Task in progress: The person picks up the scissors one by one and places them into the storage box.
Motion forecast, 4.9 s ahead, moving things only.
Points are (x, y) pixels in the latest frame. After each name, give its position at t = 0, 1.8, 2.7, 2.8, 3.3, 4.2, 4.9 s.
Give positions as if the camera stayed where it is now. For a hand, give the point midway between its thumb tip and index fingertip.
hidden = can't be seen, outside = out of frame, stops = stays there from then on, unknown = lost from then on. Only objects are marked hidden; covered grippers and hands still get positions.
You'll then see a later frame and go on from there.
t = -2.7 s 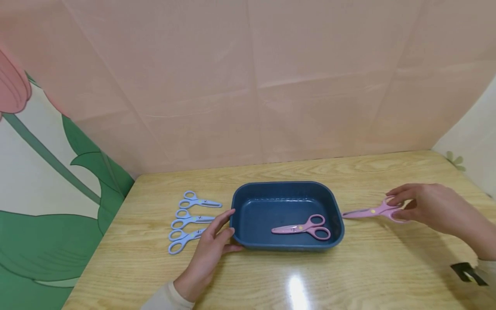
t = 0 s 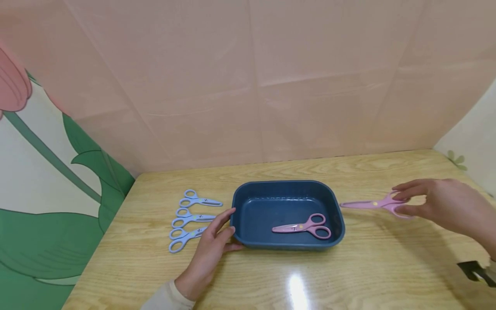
pink scissors: (379, 203) (380, 194) (378, 192) (378, 192) (376, 191) (369, 198) (365, 202)
right hand: (403, 209) (406, 198) (405, 193) (405, 193) (404, 196) (397, 204) (392, 207)

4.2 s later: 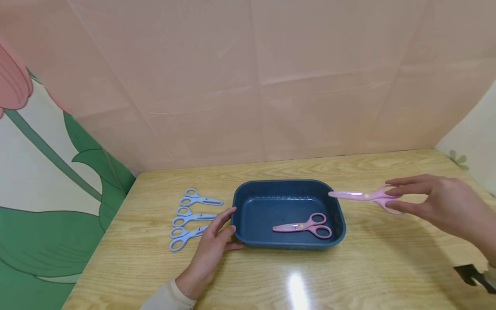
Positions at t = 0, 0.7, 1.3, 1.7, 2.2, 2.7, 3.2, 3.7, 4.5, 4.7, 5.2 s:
pink scissors: (370, 197) (366, 202) (364, 202) (364, 201) (358, 201) (349, 203) (341, 202) (334, 203) stops
right hand: (398, 203) (393, 207) (390, 208) (390, 206) (385, 205) (375, 205) (365, 205) (357, 206) stops

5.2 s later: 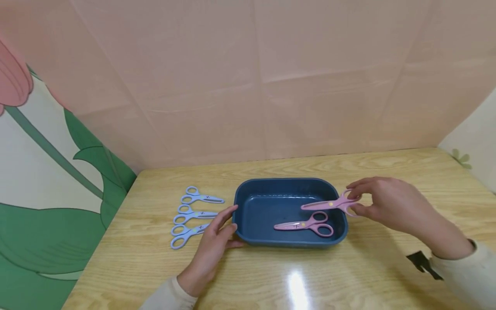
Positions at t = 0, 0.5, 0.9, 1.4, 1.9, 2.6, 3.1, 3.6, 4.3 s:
pink scissors: (334, 204) (333, 206) (331, 207) (326, 211) (322, 211) (315, 213) (312, 213) (310, 213) (308, 208)
right hand: (358, 208) (356, 208) (353, 208) (348, 212) (345, 213) (338, 215) (335, 215) (334, 214) (332, 210)

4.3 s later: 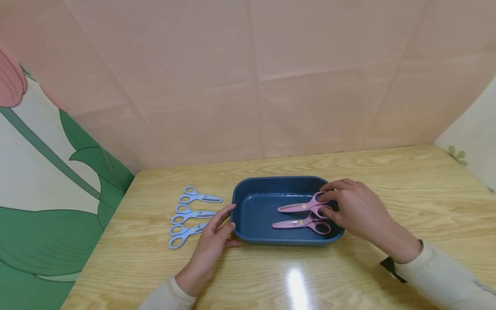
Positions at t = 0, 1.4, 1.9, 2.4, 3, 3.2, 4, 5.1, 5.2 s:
pink scissors: (306, 207) (289, 205) stops
right hand: (330, 208) (334, 190) (342, 187) (347, 196) stops

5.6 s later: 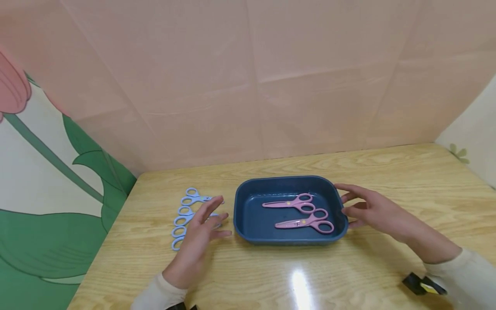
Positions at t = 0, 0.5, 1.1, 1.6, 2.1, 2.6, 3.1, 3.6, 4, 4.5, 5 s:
light blue scissors: (193, 233) (193, 233) (193, 233) (193, 233) (193, 233) (194, 233) (194, 232) (195, 231) (198, 227) stops
left hand: (230, 206) (204, 193) (197, 204) (193, 226) (189, 238) (190, 241) (191, 241) (192, 239) (194, 235) (194, 231) (198, 230)

